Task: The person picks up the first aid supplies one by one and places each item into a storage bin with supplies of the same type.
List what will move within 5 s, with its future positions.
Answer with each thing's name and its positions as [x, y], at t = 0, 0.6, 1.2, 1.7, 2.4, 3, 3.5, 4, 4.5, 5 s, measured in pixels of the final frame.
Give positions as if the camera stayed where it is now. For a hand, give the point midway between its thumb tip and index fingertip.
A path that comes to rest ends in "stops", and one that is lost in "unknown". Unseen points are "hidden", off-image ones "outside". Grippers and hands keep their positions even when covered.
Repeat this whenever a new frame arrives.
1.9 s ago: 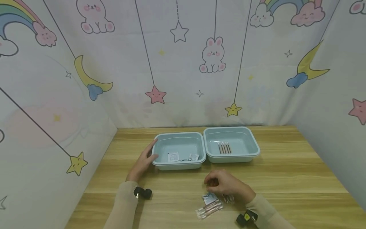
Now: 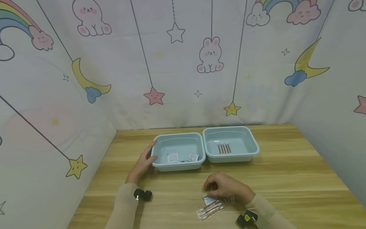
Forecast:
small white wipe packet: [210, 200] [210, 200] [210, 199] [210, 199] [210, 199] [209, 197] [209, 194] [209, 190] [210, 187] [210, 182]
right hand: [203, 190] [203, 193] [204, 193] [204, 193] [204, 192] [204, 191] [204, 188] [204, 185] [206, 182] [207, 178]

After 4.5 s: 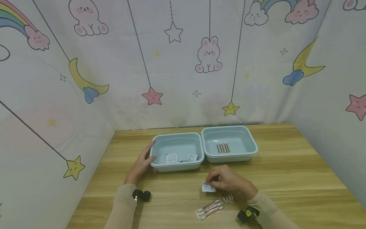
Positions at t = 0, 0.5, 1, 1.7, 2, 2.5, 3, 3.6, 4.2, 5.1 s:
small white wipe packet: [209, 187] [209, 183] [210, 177] [212, 172] [212, 170] [215, 168] [217, 165] [216, 165] [214, 164] [209, 162]
right hand: [205, 182] [206, 178] [207, 173] [210, 168] [211, 166] [213, 164] [215, 162] [214, 161] [212, 160] [207, 159]

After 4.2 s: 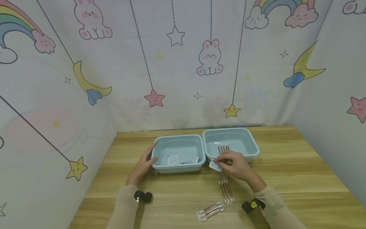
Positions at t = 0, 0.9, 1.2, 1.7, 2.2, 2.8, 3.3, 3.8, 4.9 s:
small white wipe packet: [215, 165] [210, 164] [209, 163] [207, 161] [206, 160] [204, 158] [202, 158] [201, 157] [198, 156]
right hand: [213, 162] [209, 160] [208, 159] [206, 157] [205, 156] [203, 153] [201, 153] [200, 152] [197, 151]

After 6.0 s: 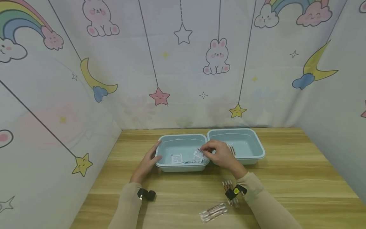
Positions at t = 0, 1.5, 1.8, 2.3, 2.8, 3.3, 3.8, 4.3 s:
left hand: [158, 148] [158, 147] [159, 147] [159, 147] [159, 146] [155, 143] [154, 141] [162, 144]
right hand: [198, 150] [199, 150] [201, 150] [204, 148] [209, 144] [216, 140] [223, 136] [231, 132]

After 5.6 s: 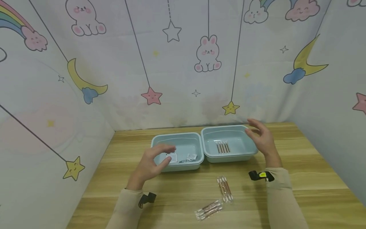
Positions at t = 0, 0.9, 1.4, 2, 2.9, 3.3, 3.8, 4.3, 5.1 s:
left hand: [170, 153] [171, 155] [171, 156] [172, 155] [184, 165] [189, 174] [194, 182] [197, 189] [201, 197]
right hand: [242, 125] [243, 130] [242, 132] stops

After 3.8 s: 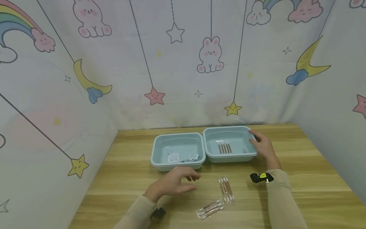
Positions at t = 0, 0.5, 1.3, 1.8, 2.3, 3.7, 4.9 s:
left hand: [195, 181] [198, 187] [202, 196] [205, 200] [205, 201] [205, 206] [205, 209]

